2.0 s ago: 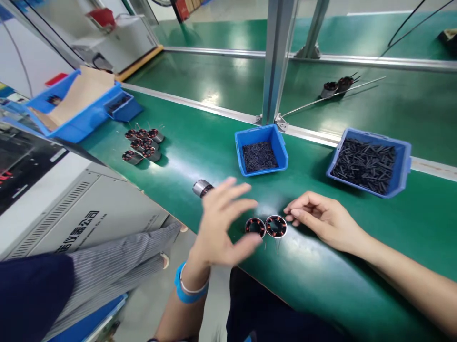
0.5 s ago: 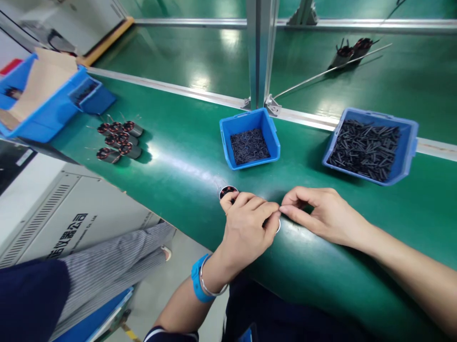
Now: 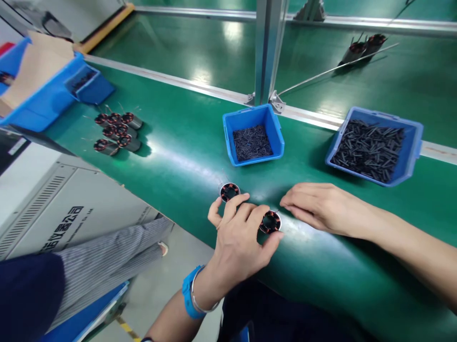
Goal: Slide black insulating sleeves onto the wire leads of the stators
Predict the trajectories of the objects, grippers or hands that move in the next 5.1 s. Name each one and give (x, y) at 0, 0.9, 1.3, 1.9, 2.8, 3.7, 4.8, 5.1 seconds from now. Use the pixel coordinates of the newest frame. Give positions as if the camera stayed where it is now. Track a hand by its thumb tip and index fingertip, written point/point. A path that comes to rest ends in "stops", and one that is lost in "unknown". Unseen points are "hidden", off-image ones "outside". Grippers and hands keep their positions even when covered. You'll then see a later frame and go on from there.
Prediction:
metal stator with copper windings: (269, 222) (269, 226) (276, 239) stops
left hand: (278, 229)/(272, 213) (273, 236)/(269, 215) (272, 245)/(266, 218) (265, 233)/(258, 209) (261, 213)/(266, 209) (261, 213)/(266, 208) (263, 234)/(253, 214) (261, 237)/(250, 214)
right hand: (288, 209)/(281, 208) (293, 223)/(272, 226) (252, 146)/(248, 146) (256, 137)/(248, 135) (253, 141)/(253, 140) (267, 203)/(254, 198) (261, 209)/(264, 213) (266, 214)/(266, 216)

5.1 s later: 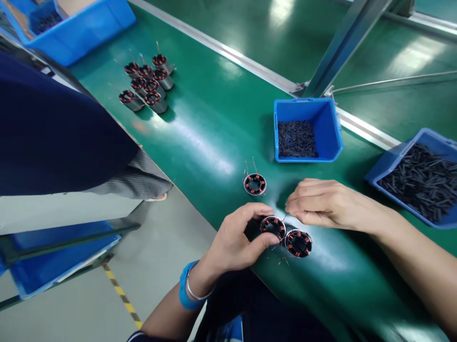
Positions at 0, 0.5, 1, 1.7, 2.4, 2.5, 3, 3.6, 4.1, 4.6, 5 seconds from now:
metal stator with copper windings: (271, 228) (273, 229) (273, 233) (281, 236) stops
metal stator with copper windings: (255, 184) (255, 184) (255, 184) (255, 184) (263, 204) (263, 202) (263, 206) stops
left hand: (279, 239)/(273, 212) (281, 240)/(274, 206) (283, 244)/(277, 211) (294, 260)/(283, 219) (272, 208)/(272, 198) (271, 206)/(269, 194) (278, 208)/(275, 192) (280, 209)/(275, 192) (280, 209)/(276, 192) (277, 213)/(268, 183) (277, 219)/(259, 179)
right hand: (294, 218)/(289, 219) (280, 225)/(279, 225) (287, 233)/(279, 231) (290, 200)/(292, 206) (293, 148)/(294, 146) (285, 180)/(275, 173) (281, 188)/(280, 188) (286, 189)/(288, 182) (286, 193)/(281, 190) (276, 192)/(271, 193) (271, 197)/(270, 201)

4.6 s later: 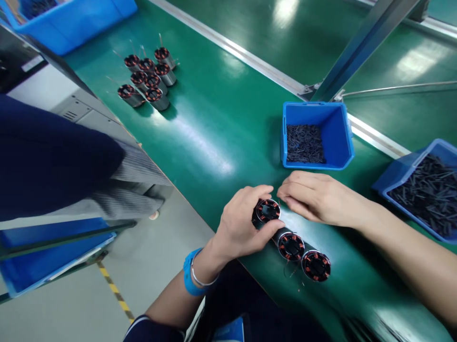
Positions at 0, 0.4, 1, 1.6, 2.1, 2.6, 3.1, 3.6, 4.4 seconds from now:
metal stator with copper windings: (267, 212) (266, 213) (291, 222) stops
metal stator with copper windings: hidden hidden hidden (202, 98) (254, 194) (257, 207) (256, 216) stops
metal stator with copper windings: hidden hidden hidden (191, 104) (223, 171) stops
left hand: (285, 222)/(277, 190) (284, 228)/(267, 186) (277, 206)/(266, 177) (196, 112)/(200, 102) (242, 206)/(252, 193) (262, 209)/(264, 191) (258, 221)/(266, 199) stops
right hand: (284, 200)/(279, 200) (278, 204)/(277, 209) (303, 212)/(286, 198) (304, 156)/(295, 150) (293, 141)/(290, 141) (295, 162)/(284, 161) (279, 194)/(265, 183) (279, 194)/(265, 185) (275, 199)/(265, 196)

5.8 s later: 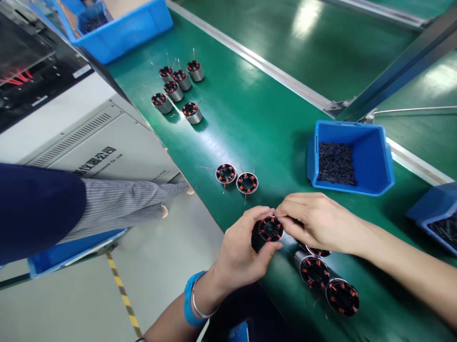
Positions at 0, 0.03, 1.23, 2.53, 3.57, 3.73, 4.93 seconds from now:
metal stator with copper windings: (269, 230) (269, 230) (351, 261) stops
metal stator with copper windings: (247, 182) (247, 182) (264, 198) (267, 217) (275, 219) stops
left hand: (278, 242)/(271, 209) (279, 242)/(271, 209) (273, 213)/(278, 204) (279, 228)/(270, 202) (289, 211)/(293, 212) stops
right hand: (280, 217)/(282, 224) (280, 218)/(282, 226) (321, 159)/(322, 159) (305, 205)/(288, 196) (307, 209)/(288, 202) (307, 209)/(289, 202) (303, 207)/(286, 203)

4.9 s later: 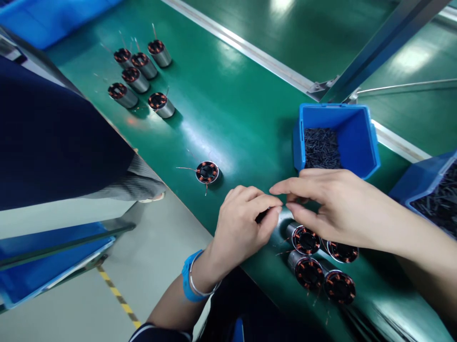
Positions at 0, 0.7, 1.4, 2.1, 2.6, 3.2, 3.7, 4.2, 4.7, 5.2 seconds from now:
metal stator with copper windings: (263, 216) (263, 216) (263, 216) (257, 221) (257, 221) (256, 220) (257, 225) (280, 228) stops
metal stator with copper windings: (207, 172) (207, 172) (207, 172) (207, 172) (207, 172) (207, 172) (207, 172) (207, 172) (237, 205) (248, 215)
thin black insulating sleeve: (285, 205) (285, 205) (284, 204) (277, 205) (274, 205) hidden hidden hidden hidden hidden
left hand: (277, 206)/(282, 207) (277, 206)/(281, 207) (277, 206)/(281, 206) (272, 221)/(271, 204) (271, 220)/(271, 207) (265, 231)/(262, 207) (269, 234)/(262, 209) (212, 206)/(219, 193) (249, 205)/(253, 192) (263, 213)/(261, 198)
right hand: (292, 202)/(274, 198) (291, 202)/(275, 198) (290, 202)/(274, 200) (289, 204)/(281, 206) (285, 207)/(278, 209) (272, 208)/(270, 212) (271, 221)/(275, 230) (307, 147)/(304, 146) (314, 143)/(311, 144) (265, 192)/(270, 187)

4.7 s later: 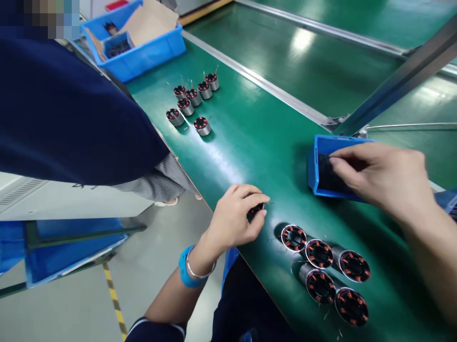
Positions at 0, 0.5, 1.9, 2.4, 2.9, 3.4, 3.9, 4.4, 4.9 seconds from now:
metal stator with copper windings: (256, 211) (265, 221) stops
left hand: (267, 212)/(271, 200) (279, 220)/(278, 206) stops
right hand: (326, 165)/(324, 165) (283, 201)/(287, 197) (284, 203)/(287, 200) (284, 201)/(288, 202) stops

